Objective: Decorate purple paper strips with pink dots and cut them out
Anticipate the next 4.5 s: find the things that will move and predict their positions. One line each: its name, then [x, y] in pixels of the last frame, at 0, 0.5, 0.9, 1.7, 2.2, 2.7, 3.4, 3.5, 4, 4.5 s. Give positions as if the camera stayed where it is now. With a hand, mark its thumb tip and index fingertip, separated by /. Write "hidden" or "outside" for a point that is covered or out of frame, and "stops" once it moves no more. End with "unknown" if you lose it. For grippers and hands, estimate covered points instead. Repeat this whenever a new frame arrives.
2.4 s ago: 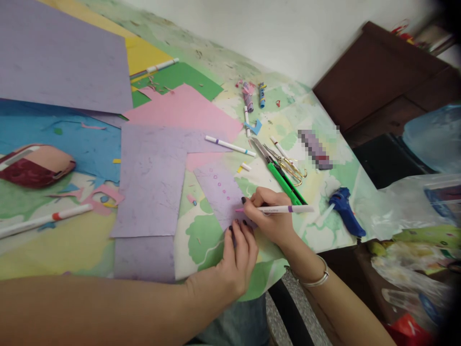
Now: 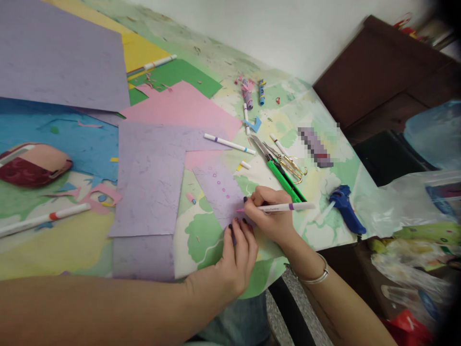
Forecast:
white marker with pink tip: [277, 208] [277, 208] [278, 208] [278, 207] [277, 208] [292, 199] [303, 224] [303, 213] [281, 210] [279, 209]
left hand: [248, 259]/[254, 231] [249, 259]/[254, 230] [250, 258]/[254, 231] [248, 259]/[253, 231] [250, 259]/[254, 231] [248, 258]/[253, 230] [250, 271]/[255, 237] [249, 270]/[255, 237] [251, 261]/[254, 234] [251, 261]/[255, 234]
right hand: [247, 202]/[265, 215] [246, 198]/[263, 214] [247, 201]/[265, 214] [247, 201]/[265, 214] [246, 201]/[263, 215] [258, 187]/[270, 201] [278, 202]/[268, 197] [273, 201]/[265, 191] [246, 201]/[260, 210] [248, 201]/[266, 214]

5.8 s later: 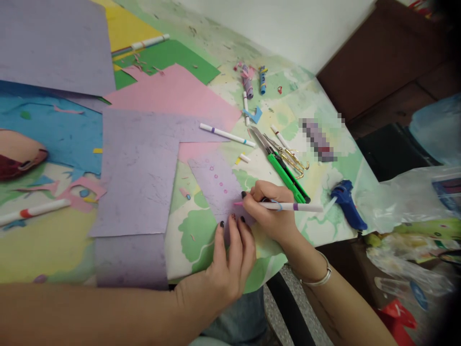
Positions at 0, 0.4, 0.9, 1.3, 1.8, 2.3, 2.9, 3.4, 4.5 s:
white marker with pink tip: [279, 206] [279, 207] [294, 205] [292, 220] [288, 218] stops
left hand: [247, 259]/[252, 230] [248, 259]/[253, 229] [247, 264]/[252, 232] stops
right hand: [246, 197]/[265, 210] [244, 200]/[266, 212] [256, 193]/[274, 207] [256, 208]/[277, 224] [253, 206]/[274, 223] [251, 207]/[272, 223] [254, 207]/[277, 223] [252, 208]/[276, 223] [251, 208]/[273, 224]

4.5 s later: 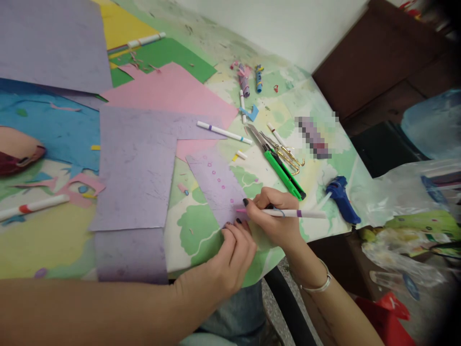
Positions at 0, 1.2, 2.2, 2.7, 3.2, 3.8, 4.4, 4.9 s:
white marker with pink tip: [282, 212] [283, 212] [282, 213] [283, 214] [283, 214] [284, 215] [305, 204] [303, 204]
left hand: [243, 260]/[247, 228] [243, 261]/[248, 228] [243, 261]/[247, 227] [244, 259]/[248, 227] [244, 260]/[248, 228] [244, 260]/[247, 228] [245, 257]/[248, 230] [192, 205]/[204, 197]
right hand: [248, 203]/[269, 217] [249, 202]/[270, 216] [248, 202]/[269, 217] [248, 202]/[269, 217] [248, 203]/[270, 217] [250, 203]/[272, 217] [284, 179]/[280, 184] [301, 181]/[276, 177]

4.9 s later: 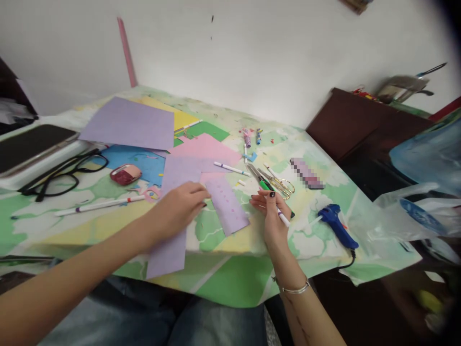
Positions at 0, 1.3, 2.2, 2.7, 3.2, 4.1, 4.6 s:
white marker with pink tip: [278, 210] [290, 206] [271, 203] [269, 203] [264, 200] [272, 201] [237, 157]
small white marker cap: [241, 183] [241, 183] [238, 180] [236, 169] [242, 176] [250, 178] hidden
left hand: [206, 204]/[213, 203] [199, 173]/[205, 172] [246, 181]/[242, 181] [240, 173]/[246, 167] [243, 172]/[243, 172] [257, 181]/[251, 177] [229, 144]/[229, 146]
right hand: [272, 192]/[261, 193] [294, 199]/[285, 187] [273, 199]/[266, 195] [272, 201]/[264, 197] [263, 199]/[258, 191] [271, 199]/[264, 197] [272, 202]/[271, 192]

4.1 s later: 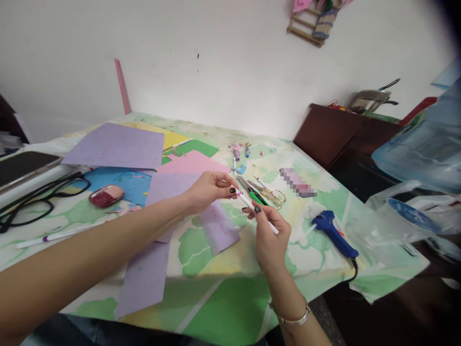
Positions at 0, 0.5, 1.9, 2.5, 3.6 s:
white marker with pink tip: [255, 210] [225, 170] [206, 172] stops
green utility knife: [259, 199] [260, 202] [223, 200] [219, 213] [245, 166]
left hand: [241, 192]/[236, 188] [216, 158]/[216, 160] [225, 247]/[218, 249] [224, 256]/[216, 258] [216, 289]/[222, 228]
right hand: [257, 209]/[251, 207] [261, 213]/[259, 202] [221, 188]/[218, 187] [213, 213]/[217, 192] [238, 161]/[231, 157]

